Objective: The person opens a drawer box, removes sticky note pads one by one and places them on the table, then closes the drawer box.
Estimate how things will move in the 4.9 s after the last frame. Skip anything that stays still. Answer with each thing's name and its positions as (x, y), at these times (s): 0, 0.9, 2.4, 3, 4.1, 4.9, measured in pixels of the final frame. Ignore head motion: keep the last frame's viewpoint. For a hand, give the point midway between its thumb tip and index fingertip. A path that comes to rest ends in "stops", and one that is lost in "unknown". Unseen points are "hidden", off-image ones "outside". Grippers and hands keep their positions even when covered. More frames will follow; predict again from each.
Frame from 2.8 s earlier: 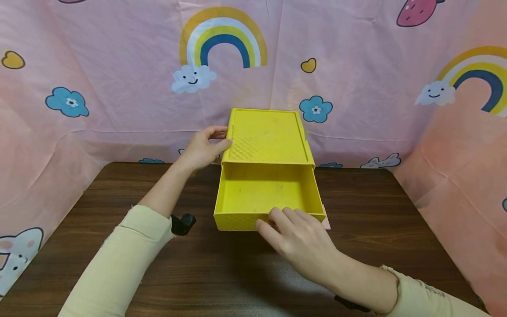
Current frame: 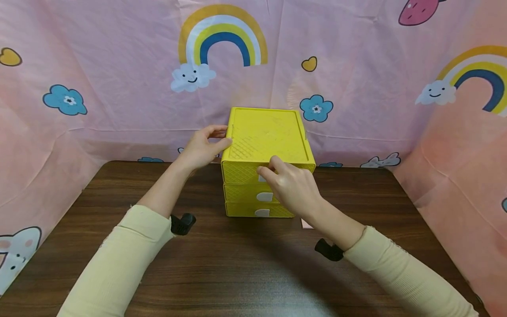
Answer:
right hand: (254, 172) (256, 172) (260, 196) (259, 192) (261, 194) (260, 202)

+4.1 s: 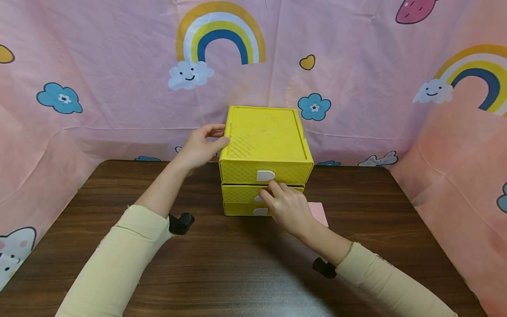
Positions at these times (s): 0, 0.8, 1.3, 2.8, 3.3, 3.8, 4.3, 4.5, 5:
yellow plastic drawer with white handle: (263, 195) (263, 199) (263, 203) (262, 217) (262, 222) (263, 227) stops
right hand: (259, 193) (259, 201) (255, 210) (259, 242) (258, 250) (259, 263) (257, 268) stops

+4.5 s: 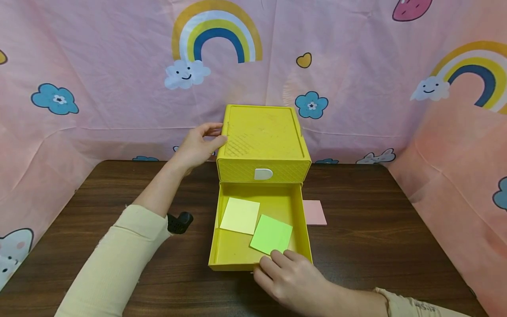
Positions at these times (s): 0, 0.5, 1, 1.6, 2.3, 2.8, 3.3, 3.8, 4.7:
right hand: (255, 268) (256, 269) (253, 271) (250, 270) (247, 240) (237, 227) (229, 218) (223, 216) (223, 220)

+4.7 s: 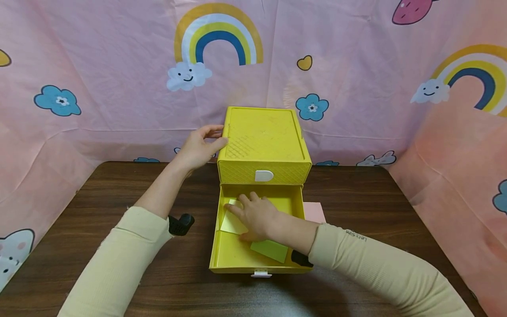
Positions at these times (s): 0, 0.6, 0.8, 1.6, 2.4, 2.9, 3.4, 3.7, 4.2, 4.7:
pale yellow sticky note pad: (240, 217) (242, 218) (241, 216) (246, 216) (263, 217) (279, 214) (299, 208) (308, 207) (323, 204) (328, 207)
right hand: (224, 222) (227, 221) (227, 220) (233, 222) (249, 224) (266, 221) (285, 216) (294, 213) (308, 209) (314, 211)

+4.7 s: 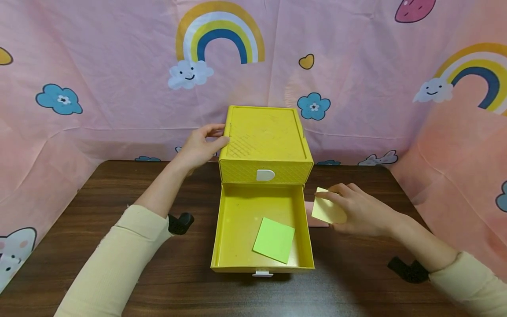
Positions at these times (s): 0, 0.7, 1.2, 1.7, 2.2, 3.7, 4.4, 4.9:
pale yellow sticky note pad: (330, 206) (337, 208) (339, 211) stops
right hand: (316, 210) (323, 211) (325, 213) (328, 213) (329, 214) (326, 215) stops

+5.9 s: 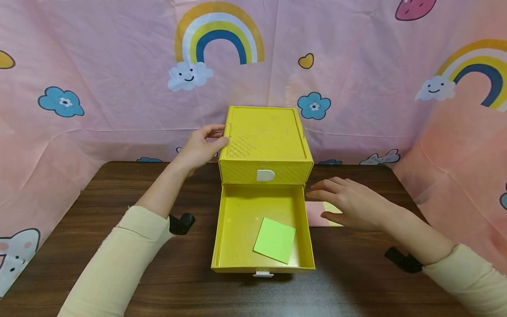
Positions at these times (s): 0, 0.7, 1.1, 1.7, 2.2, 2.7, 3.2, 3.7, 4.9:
green sticky note pad: (274, 240) (274, 240) (274, 240) (274, 240) (274, 240) (274, 240) (275, 239) (271, 233) (270, 228)
right hand: (306, 208) (289, 215) (273, 225) (257, 231) (253, 239) (251, 243) (251, 242) (249, 234) (254, 234)

